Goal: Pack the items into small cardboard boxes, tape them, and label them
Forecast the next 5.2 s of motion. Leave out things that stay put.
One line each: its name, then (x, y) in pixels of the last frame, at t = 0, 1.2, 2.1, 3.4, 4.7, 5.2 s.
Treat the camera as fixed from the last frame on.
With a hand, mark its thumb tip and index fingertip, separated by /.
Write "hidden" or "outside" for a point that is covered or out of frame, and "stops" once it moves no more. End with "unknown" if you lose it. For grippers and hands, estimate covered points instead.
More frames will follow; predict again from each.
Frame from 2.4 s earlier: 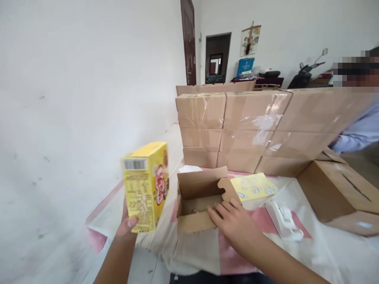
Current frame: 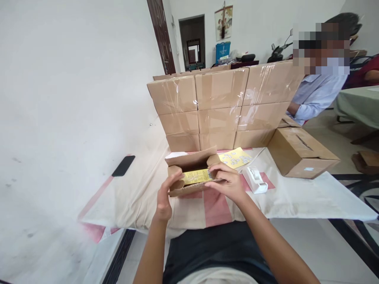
piece of clear tape: hidden hidden hidden hidden (256, 195) (229, 193)
left hand: (162, 202)/(173, 176) (178, 177)/(184, 165) (235, 193)/(238, 192) (264, 193)/(253, 165) (256, 189)/(256, 194) (210, 188)/(214, 190)
right hand: (206, 182)/(219, 186) (217, 163)/(213, 167) (269, 173)/(263, 182) (263, 187)/(271, 198) (255, 200)/(255, 201) (239, 189)/(239, 195)

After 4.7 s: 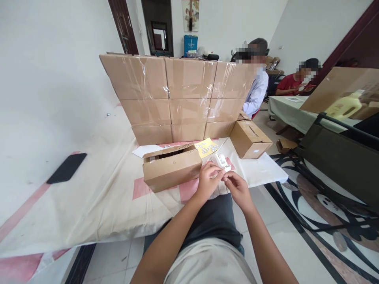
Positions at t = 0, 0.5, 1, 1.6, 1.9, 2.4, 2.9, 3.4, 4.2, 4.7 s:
piece of clear tape: (224, 174) (203, 176) (154, 163) (156, 164) (157, 163) (157, 163) (155, 161) (157, 161) (156, 159) (153, 160)
left hand: (224, 169)/(224, 174) (187, 172)/(191, 173) (148, 158)/(145, 158) (154, 159)/(138, 147) (150, 161)/(136, 147) (153, 158)/(142, 142) (155, 159)/(140, 143) (156, 160)/(153, 160) (159, 156)/(154, 154) (154, 156)/(151, 154)
right hand: (224, 178)/(223, 179) (211, 171)/(211, 177) (176, 162)/(173, 151) (178, 159)/(177, 146) (178, 159)/(177, 145) (178, 156)/(178, 142) (178, 158)/(178, 151) (179, 158)/(178, 150) (177, 157)/(178, 151) (214, 140)/(210, 140)

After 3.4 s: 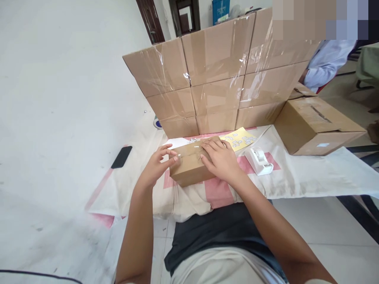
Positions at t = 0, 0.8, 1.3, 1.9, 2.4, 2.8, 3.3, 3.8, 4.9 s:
small brown cardboard box: (194, 162) (193, 162) (195, 160) (191, 165) (185, 172) (191, 172) stops
yellow sticker sheet: (238, 140) (238, 140) (236, 140) (230, 143) (229, 144) (229, 145) (232, 144) stops
piece of clear tape: (179, 158) (180, 154) (177, 155) (172, 164) (164, 168) (173, 166) (176, 165) stops
left hand: (177, 157)/(176, 157) (182, 151)/(178, 149) (177, 152)/(175, 149) (175, 153)/(172, 151) (167, 155)/(165, 155) (173, 152)/(171, 153) (176, 152)/(175, 152) stops
right hand: (201, 155)/(201, 146) (200, 154)/(201, 147) (249, 132)/(243, 131) (234, 144)/(227, 144) (234, 137)/(227, 137) (233, 136)/(226, 137) (250, 135)/(242, 136) (258, 137)/(248, 137) (255, 136)/(252, 140)

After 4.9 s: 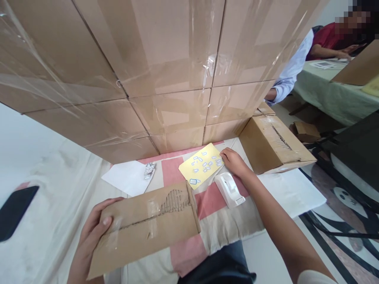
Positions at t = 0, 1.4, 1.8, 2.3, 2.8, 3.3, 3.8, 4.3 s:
yellow sticker sheet: (201, 166) (202, 170) (204, 170) (208, 173) (206, 169) stops
small blue-bordered white label: hidden hidden hidden (226, 159) (204, 193) (194, 212) (189, 231) (188, 237)
piece of clear tape: (114, 232) hidden hidden hidden hidden hidden hidden (100, 262)
right hand: (223, 154)/(220, 158) (224, 155)/(222, 158) (230, 152)/(226, 154) (231, 157)/(225, 159) (205, 195)/(207, 208) (198, 217)/(197, 233) (194, 234)/(191, 248) (193, 234)/(200, 241)

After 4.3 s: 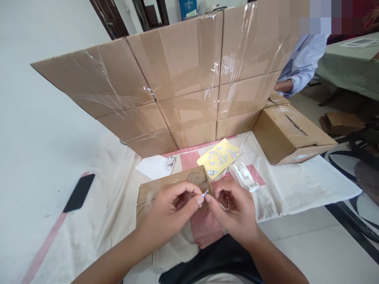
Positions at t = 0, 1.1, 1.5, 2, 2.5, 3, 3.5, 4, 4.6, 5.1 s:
small blue-bordered white label: (204, 196) (202, 198) (198, 200) (198, 212) (195, 214) (194, 209) (195, 213) (199, 217) (193, 210) (192, 213)
left hand: (201, 196)/(200, 205) (198, 199)/(201, 197) (200, 208)/(199, 204) (197, 206)/(195, 217) (192, 208)/(191, 219) (191, 222)/(195, 218) (191, 221)/(194, 222) (192, 219)/(192, 226) (188, 212)/(186, 220) (186, 208)/(185, 220)
right hand: (208, 196)/(213, 198) (208, 198)/(205, 200) (204, 199)/(205, 205) (201, 209)/(201, 215) (201, 211)/(202, 217) (197, 214)/(201, 229) (197, 209)/(206, 227) (194, 223)/(203, 229) (191, 221)/(194, 226) (193, 219)/(197, 227)

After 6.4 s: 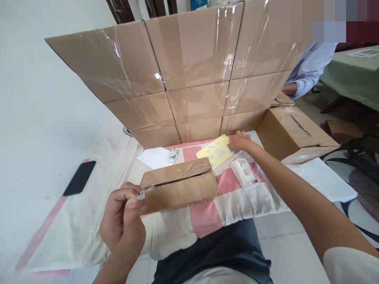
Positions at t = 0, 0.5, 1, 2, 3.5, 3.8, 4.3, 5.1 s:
small brown cardboard box: (179, 186) (179, 186) (179, 186) (187, 179) (174, 194) (173, 194) (175, 183) (175, 184)
small blue-bordered white label: (140, 196) (197, 203) (219, 214) (211, 196) hidden hidden hidden hidden
piece of clear tape: (150, 187) (150, 187) (150, 187) hidden hidden hidden hidden (148, 171)
left hand: (136, 193)/(139, 202) (187, 203)/(191, 208) (213, 220)/(214, 226) (198, 205)/(194, 195) (161, 196)/(163, 195) (138, 180)/(132, 174) (142, 180)/(141, 174) (156, 169)/(154, 163)
right hand: (227, 145)/(231, 146) (214, 175)/(217, 195) (218, 212)/(225, 230) (210, 191)/(214, 207) (211, 189)/(205, 178) (208, 192)/(204, 180) (199, 182)/(194, 164) (192, 217)/(189, 187)

